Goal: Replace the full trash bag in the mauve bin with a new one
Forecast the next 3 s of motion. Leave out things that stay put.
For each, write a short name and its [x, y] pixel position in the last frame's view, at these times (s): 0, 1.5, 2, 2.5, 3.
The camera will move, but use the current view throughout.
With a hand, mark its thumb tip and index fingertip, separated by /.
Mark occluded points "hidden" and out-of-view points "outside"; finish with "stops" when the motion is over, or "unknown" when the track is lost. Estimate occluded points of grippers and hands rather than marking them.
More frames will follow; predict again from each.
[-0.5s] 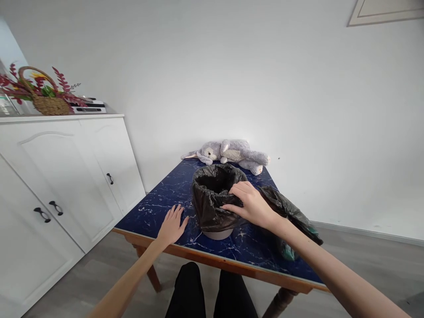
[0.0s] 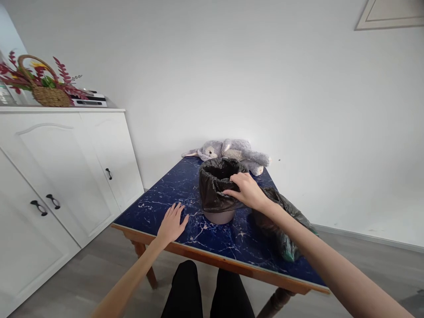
mauve bin lined with a black bag: [220, 190] [263, 174] stops
right hand: [223, 191]/[232, 189] [231, 245]/[226, 225] [224, 234]/[223, 219] [228, 234]/[226, 222] [232, 232]/[231, 220]

